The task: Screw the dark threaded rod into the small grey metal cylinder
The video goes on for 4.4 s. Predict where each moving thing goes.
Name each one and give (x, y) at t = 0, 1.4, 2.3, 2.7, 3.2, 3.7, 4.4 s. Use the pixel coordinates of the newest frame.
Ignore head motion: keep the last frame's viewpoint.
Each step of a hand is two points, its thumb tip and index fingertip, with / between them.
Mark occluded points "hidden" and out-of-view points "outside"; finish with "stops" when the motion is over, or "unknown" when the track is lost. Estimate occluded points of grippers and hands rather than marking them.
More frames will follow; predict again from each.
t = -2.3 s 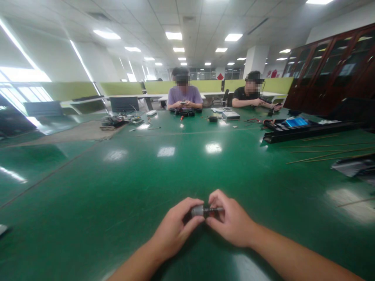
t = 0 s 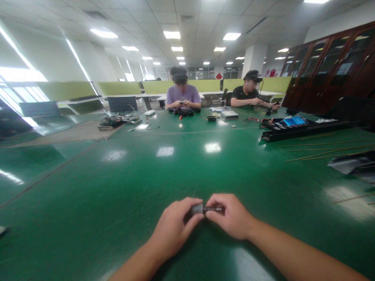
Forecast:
dark threaded rod: (213, 209) (212, 208) (211, 207) (210, 206) (210, 205) stops
left hand: (200, 216)/(203, 205) (199, 215)/(201, 204) (197, 214)/(199, 202) (197, 213)/(198, 201) (197, 213)/(198, 201) (196, 212)/(198, 200) (195, 210)/(197, 198)
right hand: (209, 215)/(207, 215) (209, 214)/(210, 215) (210, 212)/(212, 214) (210, 212)/(212, 212) stops

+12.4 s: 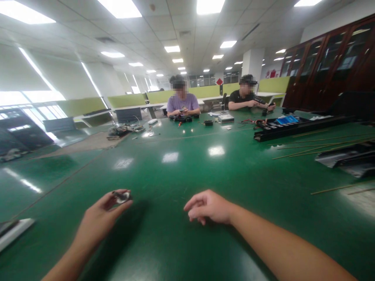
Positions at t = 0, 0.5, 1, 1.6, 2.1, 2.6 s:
small grey metal cylinder: hidden (186, 199) (189, 202) (191, 209) stops
dark threaded rod: hidden (195, 194) (202, 200) (206, 207) stops
right hand: (188, 218)/(185, 212) (201, 198)/(198, 184) (205, 216)/(202, 195) (202, 226)/(201, 208) (203, 222)/(201, 208) (205, 220)/(200, 214)

